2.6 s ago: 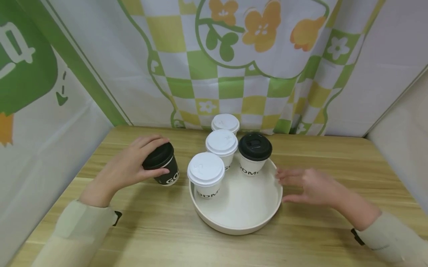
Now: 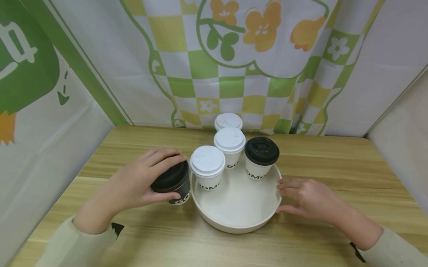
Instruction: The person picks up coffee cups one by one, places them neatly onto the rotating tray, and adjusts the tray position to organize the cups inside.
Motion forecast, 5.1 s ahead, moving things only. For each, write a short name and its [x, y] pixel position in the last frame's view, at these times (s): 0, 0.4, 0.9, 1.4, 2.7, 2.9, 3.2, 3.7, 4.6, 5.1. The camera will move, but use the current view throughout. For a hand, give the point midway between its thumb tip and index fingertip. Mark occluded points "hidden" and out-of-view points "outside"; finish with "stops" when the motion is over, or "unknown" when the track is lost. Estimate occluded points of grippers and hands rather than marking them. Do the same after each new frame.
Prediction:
black cup with black lid: [173, 182] [181, 187] [202, 188] [221, 196] [228, 204] stops
left hand: [178, 177] [188, 183] [207, 188] [227, 198] [234, 207] [234, 208] [233, 205] [223, 167] [222, 116] [229, 114]

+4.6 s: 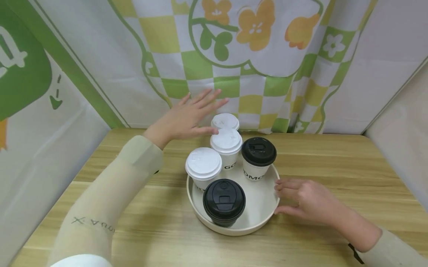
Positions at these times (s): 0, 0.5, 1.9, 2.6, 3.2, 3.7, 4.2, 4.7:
white cup with white lid: [225, 127] [225, 127] [227, 128] [222, 124] [214, 121] [206, 117] [192, 118] [171, 129]
left hand: [217, 117] [225, 114] [229, 125] [224, 121] [216, 115] [207, 110] [194, 109] [174, 121]

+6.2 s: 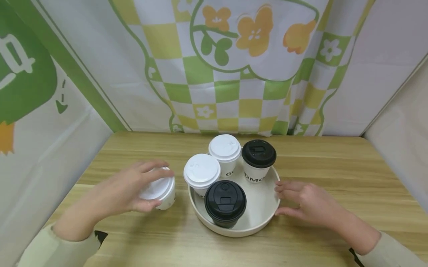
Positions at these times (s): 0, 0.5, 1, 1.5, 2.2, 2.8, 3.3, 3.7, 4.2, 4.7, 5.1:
black cup with black lid: [225, 204] [225, 204] [225, 204] [225, 204] [215, 200] [208, 195] [205, 190] [205, 190] [205, 190] [202, 184] [202, 181]
white cup with white lid: [159, 189] [160, 189] [159, 189] [158, 190] [160, 191] [160, 192] [159, 192] [159, 193] [158, 196] [163, 202] [168, 206]
white cup with black lid: [258, 161] [258, 161] [258, 161] [258, 161] [262, 167] [265, 174] [267, 178] [267, 178] [266, 178] [266, 184] [265, 186]
white cup with white lid: [203, 175] [203, 175] [203, 175] [203, 175] [203, 168] [206, 162] [210, 158] [210, 158] [210, 158] [215, 155] [218, 154]
white cup with white lid: [225, 155] [225, 155] [225, 155] [225, 155] [231, 154] [238, 155] [242, 155] [242, 155] [243, 155] [247, 156] [250, 158]
left hand: [164, 187] [165, 187] [164, 187] [162, 189] [165, 188] [165, 190] [164, 191] [164, 191] [163, 194] [167, 200] [171, 204]
right hand: [268, 202] [267, 204] [270, 196] [271, 187] [270, 193] [268, 202] [266, 209] [277, 185] [270, 186] [270, 193] [269, 198]

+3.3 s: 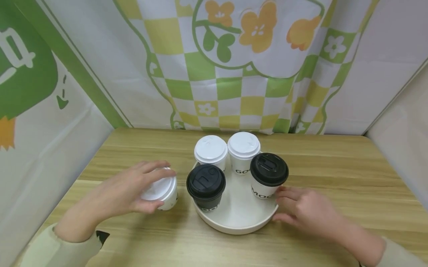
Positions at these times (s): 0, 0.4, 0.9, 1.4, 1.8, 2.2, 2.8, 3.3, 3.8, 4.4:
black cup with black lid: [206, 188] [206, 188] [206, 187] [203, 181] [203, 178] stops
white cup with white lid: [160, 189] [160, 190] [159, 193] [164, 199] [169, 203] [174, 204] [185, 203] [211, 199] [232, 200] [236, 204]
white cup with black lid: [268, 176] [268, 176] [267, 176] [267, 182] [266, 185] stops
white cup with white lid: [211, 156] [211, 156] [211, 155] [216, 153] [220, 152] stops
white cup with white lid: [243, 153] [244, 153] [244, 153] [248, 154] [252, 156] stops
left hand: [165, 188] [165, 188] [164, 191] [168, 197] [172, 201] [176, 203] [187, 204] [213, 200] [233, 202] [237, 207]
right hand: [267, 207] [278, 183] [272, 184] [271, 191] [270, 196] [270, 200] stops

